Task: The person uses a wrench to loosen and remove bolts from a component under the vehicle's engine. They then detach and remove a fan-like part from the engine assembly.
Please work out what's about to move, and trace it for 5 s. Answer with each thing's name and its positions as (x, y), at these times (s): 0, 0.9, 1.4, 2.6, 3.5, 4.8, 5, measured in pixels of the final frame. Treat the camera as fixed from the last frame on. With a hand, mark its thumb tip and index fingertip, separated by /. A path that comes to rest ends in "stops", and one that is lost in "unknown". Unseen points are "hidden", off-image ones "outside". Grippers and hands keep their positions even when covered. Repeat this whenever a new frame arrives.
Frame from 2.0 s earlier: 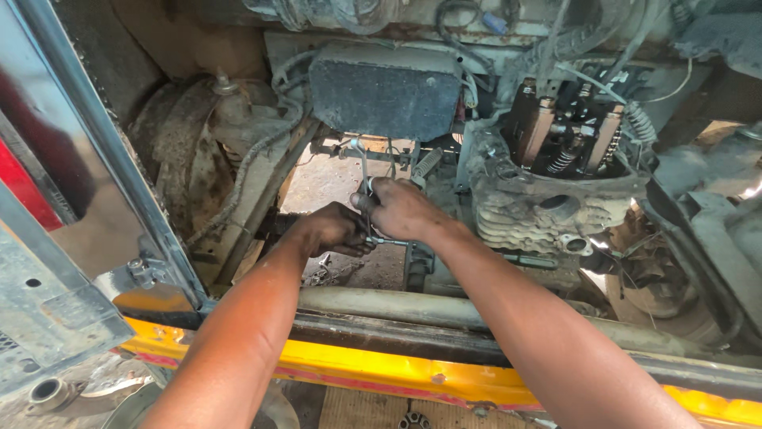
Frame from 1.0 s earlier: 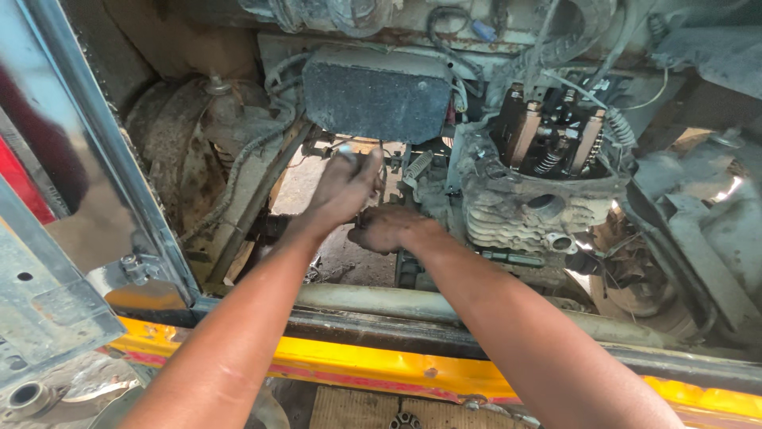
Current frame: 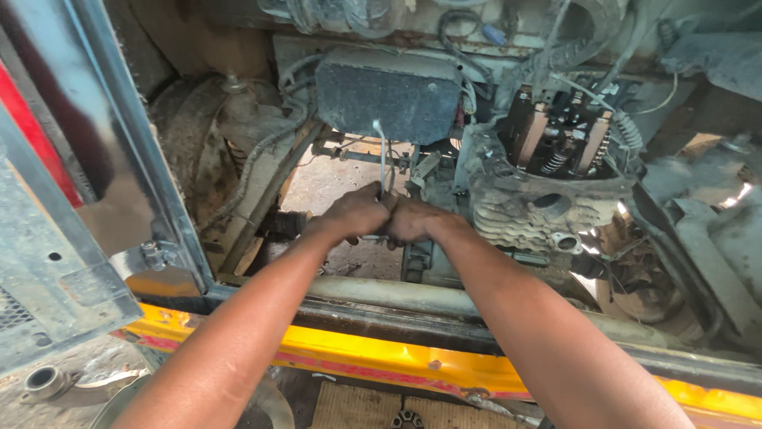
silver ring wrench: (383, 167) (387, 173) (384, 189) (370, 185) (383, 147) (372, 183) (340, 173)
steel socket bit: (374, 237) (394, 238) hidden (376, 238) hidden (370, 244) (371, 239)
left hand: (393, 197)/(382, 197) (363, 222)/(364, 210) (369, 228)/(363, 213) (363, 233)/(367, 219) (396, 157)/(373, 149) (364, 218)/(362, 203) (355, 209)/(351, 203)
right hand: (374, 228)/(383, 225) (377, 230)/(381, 220) (382, 226)/(378, 226) (369, 221)/(371, 214) (376, 227)/(382, 225) (383, 255)/(386, 239) (384, 252)/(387, 236)

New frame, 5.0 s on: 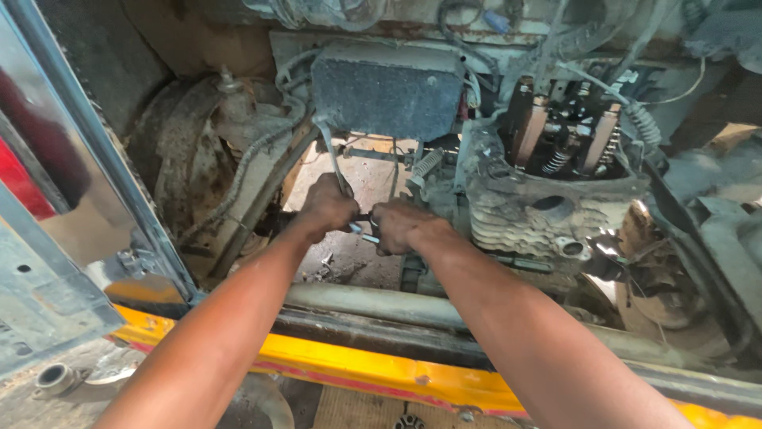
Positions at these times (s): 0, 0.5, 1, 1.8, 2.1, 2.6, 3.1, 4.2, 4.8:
silver ring wrench: (337, 170) (342, 226) (337, 230) (331, 201) (330, 193) (339, 217) (327, 252) (361, 192) (341, 179)
left hand: (353, 208)/(349, 201) (352, 226)/(355, 221) (354, 243)/(353, 232) (376, 210)/(370, 221) (348, 220)/(348, 220) (364, 228)/(360, 230) (354, 234)/(361, 236) (369, 213)/(356, 219) (368, 228)/(355, 221)

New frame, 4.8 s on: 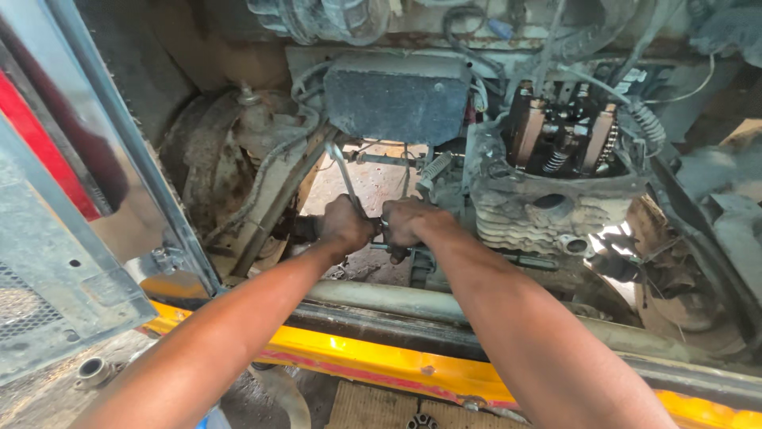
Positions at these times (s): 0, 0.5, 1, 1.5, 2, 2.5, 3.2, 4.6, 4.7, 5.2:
silver ring wrench: (348, 185) (346, 226) (339, 227) (339, 228) (355, 207) (368, 189) (370, 204) (374, 201) stops
steel socket bit: (379, 244) (378, 238) (379, 238) (385, 240) (375, 237) (377, 237) (381, 242) (378, 242) (384, 242) (394, 247)
left hand: (374, 231)/(361, 225) (364, 243)/(361, 239) (363, 232)/(358, 235) (366, 235)/(364, 232) (376, 237)/(373, 242) (371, 218)/(373, 230) (384, 228)/(378, 240) (377, 227)/(369, 231) (376, 233)/(370, 234) (380, 239)/(369, 231)

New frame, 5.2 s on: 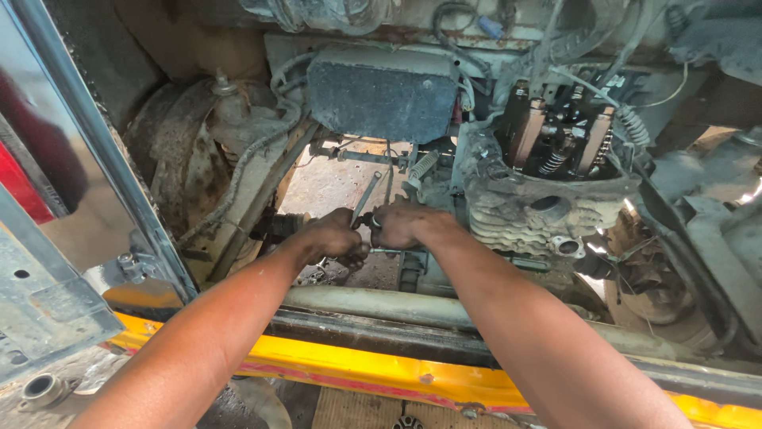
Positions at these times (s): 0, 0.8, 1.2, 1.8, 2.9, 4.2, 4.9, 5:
silver ring wrench: (363, 203) (370, 206) (353, 187) (344, 174) (294, 142) (71, 315) outside outside
steel socket bit: (381, 250) (384, 252) (355, 234) hidden hidden (92, 410) outside outside
round finned cooling fan: (412, 268) (412, 268) (412, 268) (408, 266) (359, 197) outside outside outside
left hand: (366, 242)/(355, 234) (370, 251)/(370, 237) (335, 230)/(334, 213) (334, 218)/(328, 199) (311, 174)/(307, 171) (56, 396)/(44, 397) outside outside
right hand: (375, 247)/(382, 232) (387, 226)/(396, 215) (393, 228)/(398, 218) (391, 223)/(404, 216) (391, 184)/(389, 191) (127, 418)/(120, 404) outside/(115, 424) outside/(103, 428)

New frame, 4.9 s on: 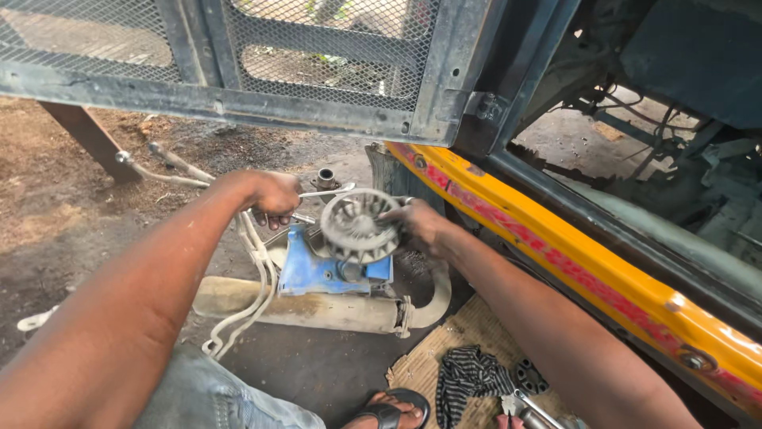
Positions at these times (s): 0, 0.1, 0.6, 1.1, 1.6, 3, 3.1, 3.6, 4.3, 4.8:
silver ring wrench: (319, 193) (318, 189) (336, 182) (452, 137) (699, 101) (704, 111) (703, 111) (703, 115) (720, 119) (742, 168)
steel socket bit: (302, 218) (305, 214) (326, 209) (449, 169) (626, 150) hidden hidden hidden hidden hidden
round finned cooling fan: (360, 225) (351, 234) (343, 237) (343, 237) hidden hidden hidden hidden hidden hidden
left hand: (291, 205)/(287, 217) (294, 204)/(290, 216) (312, 202)/(310, 211) (438, 159)/(438, 153) (608, 144)/(604, 129) (683, 176)/(690, 192) (682, 177)/(689, 193) (684, 180)/(690, 195) (679, 186)/(682, 200) (694, 188)/(690, 203)
right hand: (381, 218)/(378, 214) (367, 220)/(371, 213) (368, 204)/(381, 195) (512, 133)/(506, 149) outside/(756, 66) (698, 142)/(710, 116) (697, 137)/(707, 120) (697, 149)/(704, 136) (711, 149)/(714, 142) outside

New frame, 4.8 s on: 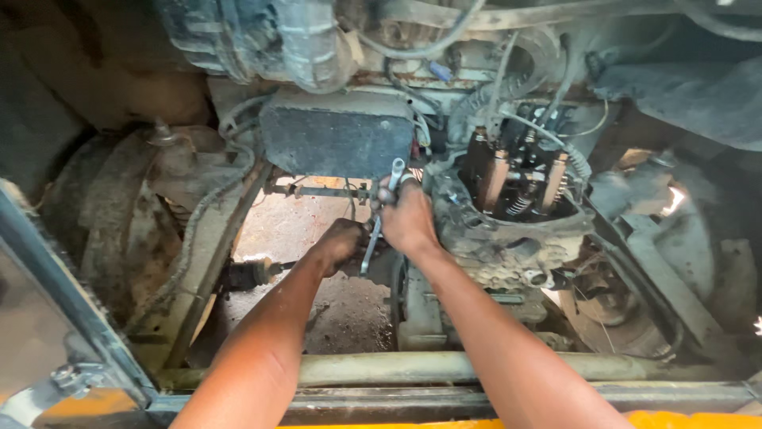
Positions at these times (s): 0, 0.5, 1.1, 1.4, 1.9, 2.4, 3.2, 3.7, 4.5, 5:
silver ring wrench: (381, 217) (369, 234) (382, 197) (382, 195) (365, 202) (357, 186) (367, 172) (373, 157) (385, 178) (379, 204)
right hand: (394, 203)/(388, 186) (379, 204)/(372, 193) (392, 200)/(385, 184) (392, 200)/(386, 185) (377, 223)/(369, 200) (365, 220)/(362, 165) (359, 162)/(366, 162) (361, 172)/(372, 167) (385, 206)/(389, 203) (387, 227)/(390, 226)

